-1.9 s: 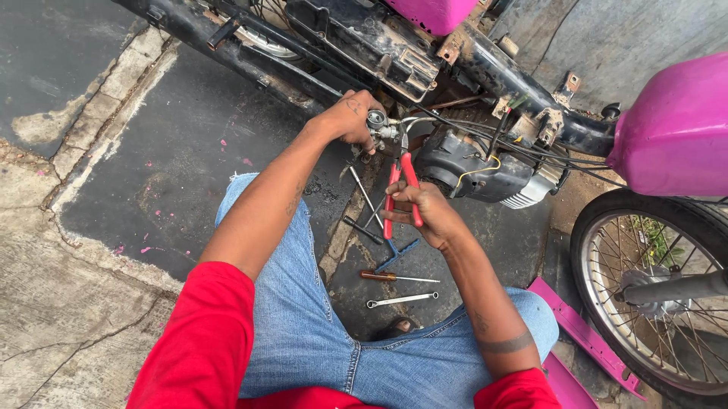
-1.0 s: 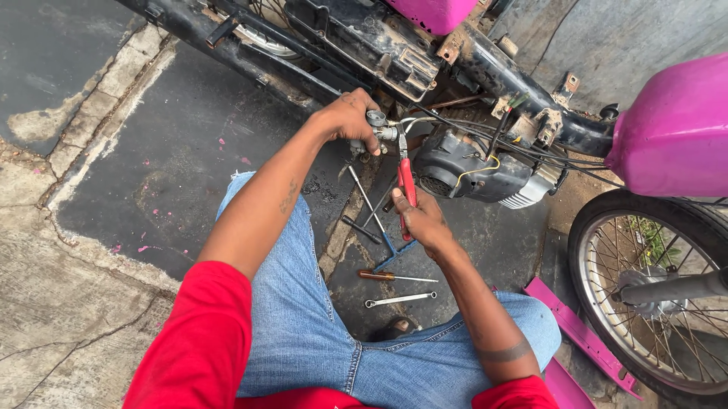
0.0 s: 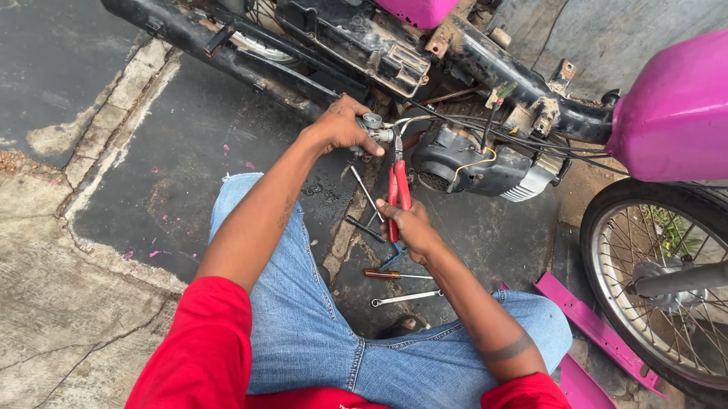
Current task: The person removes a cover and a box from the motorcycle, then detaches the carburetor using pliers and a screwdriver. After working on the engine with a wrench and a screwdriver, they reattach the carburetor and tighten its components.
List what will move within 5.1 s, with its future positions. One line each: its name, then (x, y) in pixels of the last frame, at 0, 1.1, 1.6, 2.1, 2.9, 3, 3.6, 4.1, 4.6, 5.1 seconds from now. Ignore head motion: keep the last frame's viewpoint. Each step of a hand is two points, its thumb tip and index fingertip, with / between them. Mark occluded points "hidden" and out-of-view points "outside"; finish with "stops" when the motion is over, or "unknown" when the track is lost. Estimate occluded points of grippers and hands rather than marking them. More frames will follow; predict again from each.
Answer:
red-handled pliers: (399, 184) (397, 191) (397, 197) (403, 192) (419, 189) (418, 188) (408, 179) (404, 185) (366, 253) (373, 264)
silver metal carburetor: (373, 130) (368, 130) (370, 130) (369, 127) (372, 127) (372, 127) (375, 141) (371, 135) (372, 143) (376, 150)
left hand: (376, 156)/(374, 131) (390, 113)/(358, 120) (395, 118)/(360, 134) (395, 116)/(363, 128) (396, 126)/(367, 113) (397, 127)/(367, 113) (382, 97)/(359, 131) (385, 113)/(356, 126) (371, 111)/(354, 135) (379, 132)/(373, 141)
right hand: (379, 202)/(385, 202) (385, 213)/(390, 208) (386, 201)/(386, 195) (386, 200)/(383, 195) (377, 202)/(383, 199) (374, 207)/(382, 208) (392, 224)/(405, 193) (393, 210)/(408, 173) (383, 271)/(383, 260) (369, 240)/(369, 232)

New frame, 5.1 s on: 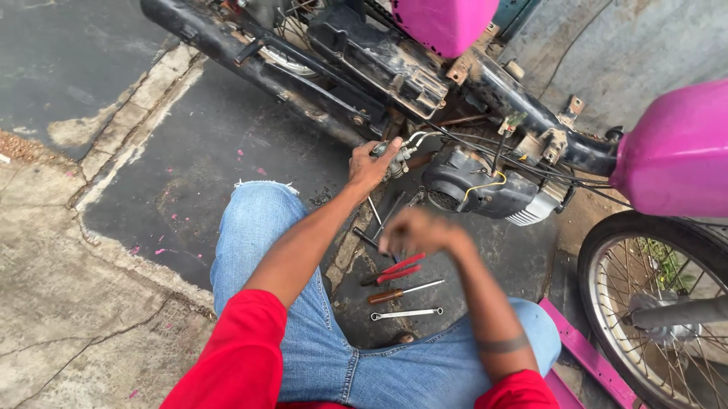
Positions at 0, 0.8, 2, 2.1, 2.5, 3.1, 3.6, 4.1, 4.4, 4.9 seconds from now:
left hand: (398, 142)/(390, 150) (394, 142)/(385, 149) (394, 143)/(374, 146) (392, 140)/(380, 151) (385, 131)/(381, 155) (382, 130)/(379, 150) (383, 130)/(380, 166) (391, 137)/(384, 153) stops
right hand: (384, 244)/(382, 237) (404, 142)/(411, 158) (398, 143)/(415, 169) (396, 147)/(413, 171) (396, 151)/(403, 165) (393, 150)/(399, 165) (392, 152)/(398, 163) (394, 147)/(408, 166) (399, 152)/(407, 164) (401, 151)/(407, 165)

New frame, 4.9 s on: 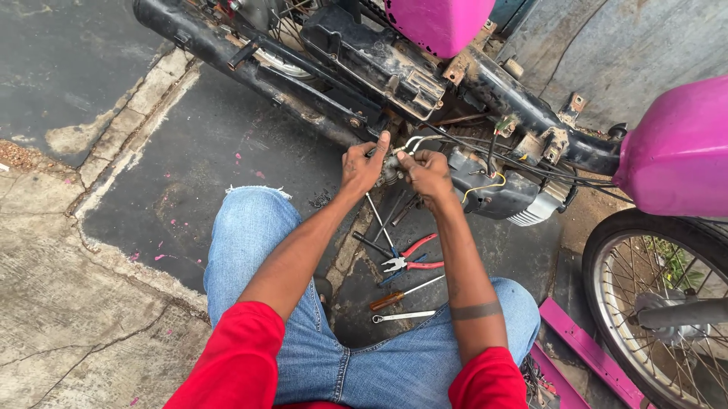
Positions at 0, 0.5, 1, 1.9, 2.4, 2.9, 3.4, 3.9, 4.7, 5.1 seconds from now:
red-handled pliers: (411, 258) (411, 258) (411, 258) (411, 258) (411, 258) (411, 255) (409, 251) (394, 261) (404, 210) (384, 207)
silver metal carburetor: (388, 165) (386, 166) (385, 170) (389, 183) (400, 170) (397, 179) (389, 171) (384, 164) stops
left hand: (390, 138)/(380, 154) (389, 141)/(377, 150) (386, 136)/(377, 155) (399, 166)/(395, 173) (393, 148)/(397, 153) (406, 199)/(401, 168) (398, 194)/(390, 160) (394, 185)/(377, 142) (396, 178)/(380, 148) (394, 166)/(378, 148)
right hand: (399, 152)/(405, 166) (396, 155)/(402, 170) (395, 153)/(400, 164) (450, 137)/(440, 148) (386, 184)/(404, 166) (428, 256)/(424, 251) (419, 255)/(411, 233) (398, 274)/(400, 267) (400, 211)/(386, 205) (389, 210)/(368, 193)

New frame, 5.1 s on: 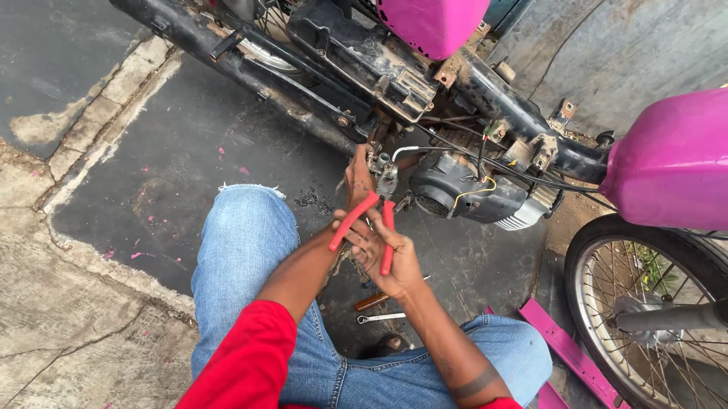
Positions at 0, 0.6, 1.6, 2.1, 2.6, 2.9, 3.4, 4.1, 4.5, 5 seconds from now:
red-handled pliers: (375, 214) (373, 208) (382, 213) (383, 217) (385, 215) (379, 212) (380, 212) (388, 215) (405, 208) (398, 203)
silver metal carburetor: (379, 166) (379, 168) (381, 168) (383, 169) (382, 172) (382, 171) (382, 167) (381, 141) (377, 143) (378, 150)
left hand: (387, 169)/(372, 150) (391, 187)/(380, 163) (403, 179)/(377, 161) (404, 183)/(378, 162) (404, 182)/(379, 161) (404, 182)/(380, 161) (411, 173)/(384, 159) (401, 159)/(381, 135) (382, 176)/(371, 123) (369, 175)/(376, 123)
right hand: (381, 217)/(360, 198) (381, 208)/(355, 193) (395, 213)/(363, 207) (395, 219)/(363, 207) (399, 225)/(359, 210) (391, 220)/(352, 205) (382, 224)/(346, 219) (399, 234)/(371, 221) (399, 230)/(398, 221) (393, 224)/(393, 214)

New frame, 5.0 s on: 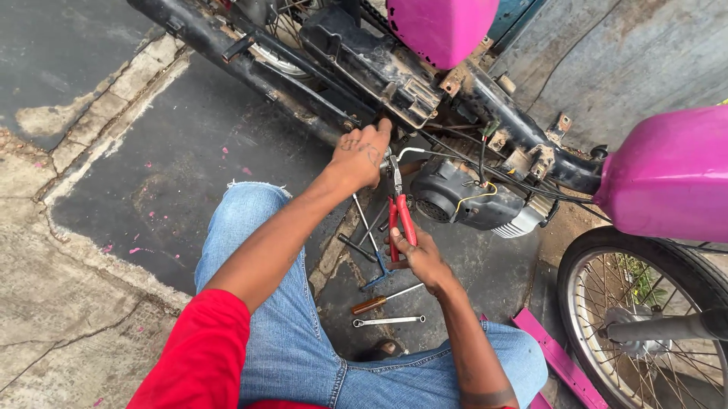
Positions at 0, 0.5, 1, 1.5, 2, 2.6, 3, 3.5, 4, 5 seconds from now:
silver metal carburetor: (382, 157) (385, 161) (382, 158) (383, 161) (385, 159) (382, 159) (371, 146) (375, 151) (377, 156) (374, 134)
left hand: (372, 180)/(381, 131) (374, 162)/(382, 133) (373, 185)/(381, 127) (371, 159)/(383, 136) (372, 157)/(385, 136) (369, 163)/(387, 134) (392, 145)/(372, 120) (391, 133)/(367, 134) (387, 135)/(362, 141) (397, 130)/(377, 124)
right hand: (393, 230)/(393, 220) (383, 241)/(397, 207) (385, 243)/(402, 206) (385, 244)/(399, 206) (384, 253)/(400, 205) (386, 262)/(386, 230) (381, 262)/(378, 226) (376, 265)/(378, 226) (374, 260)/(376, 226) (391, 222)/(391, 206)

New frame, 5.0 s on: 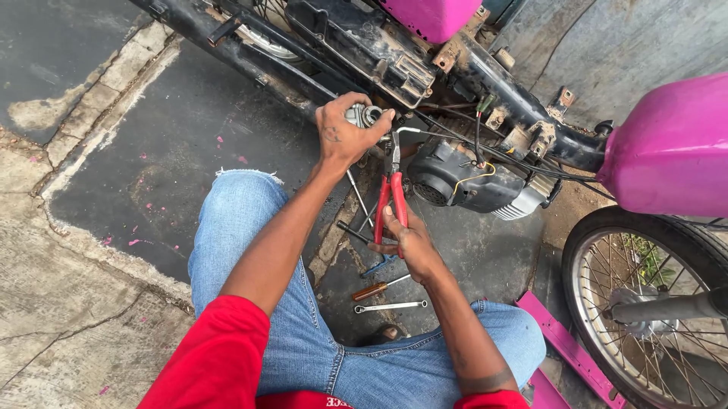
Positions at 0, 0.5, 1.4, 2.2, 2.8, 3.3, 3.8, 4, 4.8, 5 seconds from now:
red-handled pliers: (392, 191) (391, 193) (391, 196) (406, 183) (412, 176) (400, 186) (398, 182) (395, 188) (329, 271) (329, 271)
silver metal carburetor: (366, 118) (377, 131) (381, 133) (380, 139) (379, 132) (371, 125) (368, 138) (370, 139) (386, 167) (389, 179)
left hand: (390, 113)/(370, 107) (397, 132)/(381, 115) (400, 136)/(385, 117) (386, 100)/(382, 127) (390, 116)/(381, 131) (391, 146)/(371, 116) (386, 155)/(369, 103) (385, 163)/(380, 122) (393, 176)/(379, 158) (384, 188)/(376, 158)
right hand: (387, 208)/(387, 193) (378, 209)/(377, 200) (375, 205)/(373, 206) (390, 209)/(398, 203) (398, 201)/(402, 197) (389, 201)/(387, 191) (390, 196)/(385, 193) (393, 197)/(382, 197) (400, 192)/(382, 183) (392, 186)/(386, 181)

